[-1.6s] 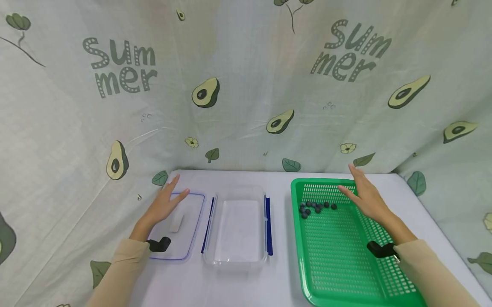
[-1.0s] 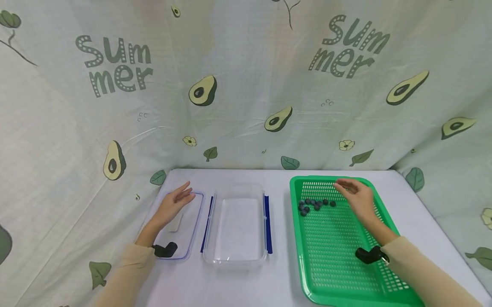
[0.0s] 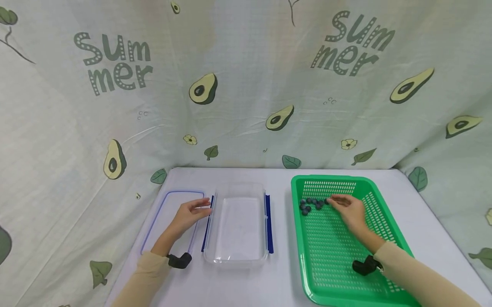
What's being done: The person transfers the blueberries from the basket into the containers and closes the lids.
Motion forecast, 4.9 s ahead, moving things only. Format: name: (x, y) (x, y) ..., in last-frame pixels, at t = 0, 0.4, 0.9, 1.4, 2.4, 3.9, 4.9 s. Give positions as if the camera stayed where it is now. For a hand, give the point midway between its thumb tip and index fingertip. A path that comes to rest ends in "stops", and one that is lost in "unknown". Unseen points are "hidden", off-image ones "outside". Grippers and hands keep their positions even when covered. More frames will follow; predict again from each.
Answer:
blueberry: (318, 206) (318, 206) (318, 206) (319, 208) (321, 201) (299, 185) (268, 189)
right hand: (334, 200) (330, 204) (326, 208) (324, 208) (329, 200) (302, 188) (272, 192)

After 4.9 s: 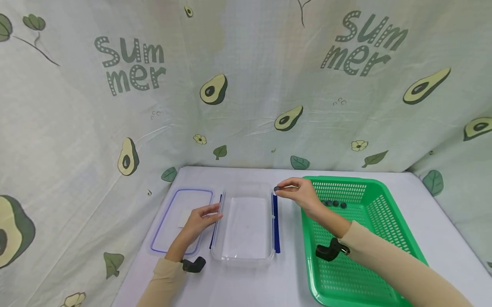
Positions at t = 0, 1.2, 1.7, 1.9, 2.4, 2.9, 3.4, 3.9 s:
blueberry: (276, 188) (257, 216) stops
right hand: (279, 192) (260, 198) (265, 192) (271, 187) (292, 181) (313, 188) (323, 199) (324, 206)

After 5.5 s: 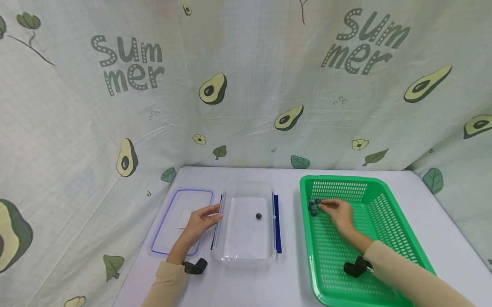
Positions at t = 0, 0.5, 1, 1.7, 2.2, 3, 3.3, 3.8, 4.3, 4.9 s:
blueberry: (319, 206) (323, 199) (322, 192) (296, 190) (274, 189) (252, 194) (247, 200) (243, 206) (249, 210) (249, 210)
right hand: (324, 205) (329, 199) (326, 192) (302, 191) (280, 189) (256, 193) (252, 201) (248, 204) (249, 202) (268, 191)

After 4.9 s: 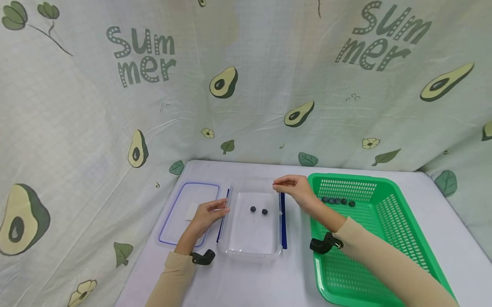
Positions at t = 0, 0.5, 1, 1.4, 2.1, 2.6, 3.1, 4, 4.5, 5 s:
blueberry: (321, 210) (321, 210) (321, 210) (321, 210) (321, 210) (320, 211) (320, 210) (328, 196) (326, 182) (313, 174)
right hand: (276, 187) (303, 183) (322, 190) (326, 199) (325, 211) (324, 212) (324, 211) (334, 193) (330, 182) (316, 175)

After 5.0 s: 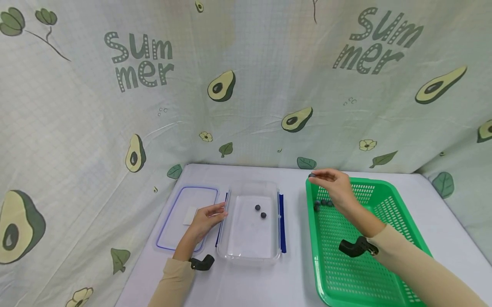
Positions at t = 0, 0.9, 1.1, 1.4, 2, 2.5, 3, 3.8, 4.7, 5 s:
blueberry: (311, 176) (284, 172) (279, 173) (271, 177) (262, 186) (258, 194) (256, 199) (255, 201) (247, 217) (247, 217)
right hand: (314, 177) (287, 173) (281, 175) (273, 178) (264, 188) (260, 198) (259, 202) (258, 204) (258, 204) (260, 199)

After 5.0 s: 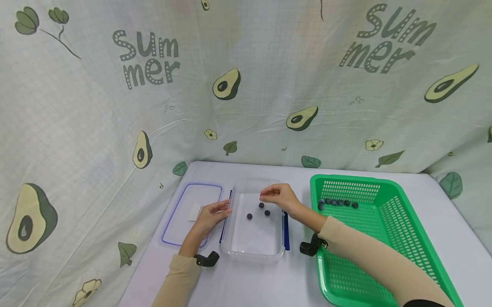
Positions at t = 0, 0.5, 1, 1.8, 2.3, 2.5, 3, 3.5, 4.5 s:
right hand: (262, 198) (280, 183) (304, 182) (325, 194) (329, 203) (328, 206) stops

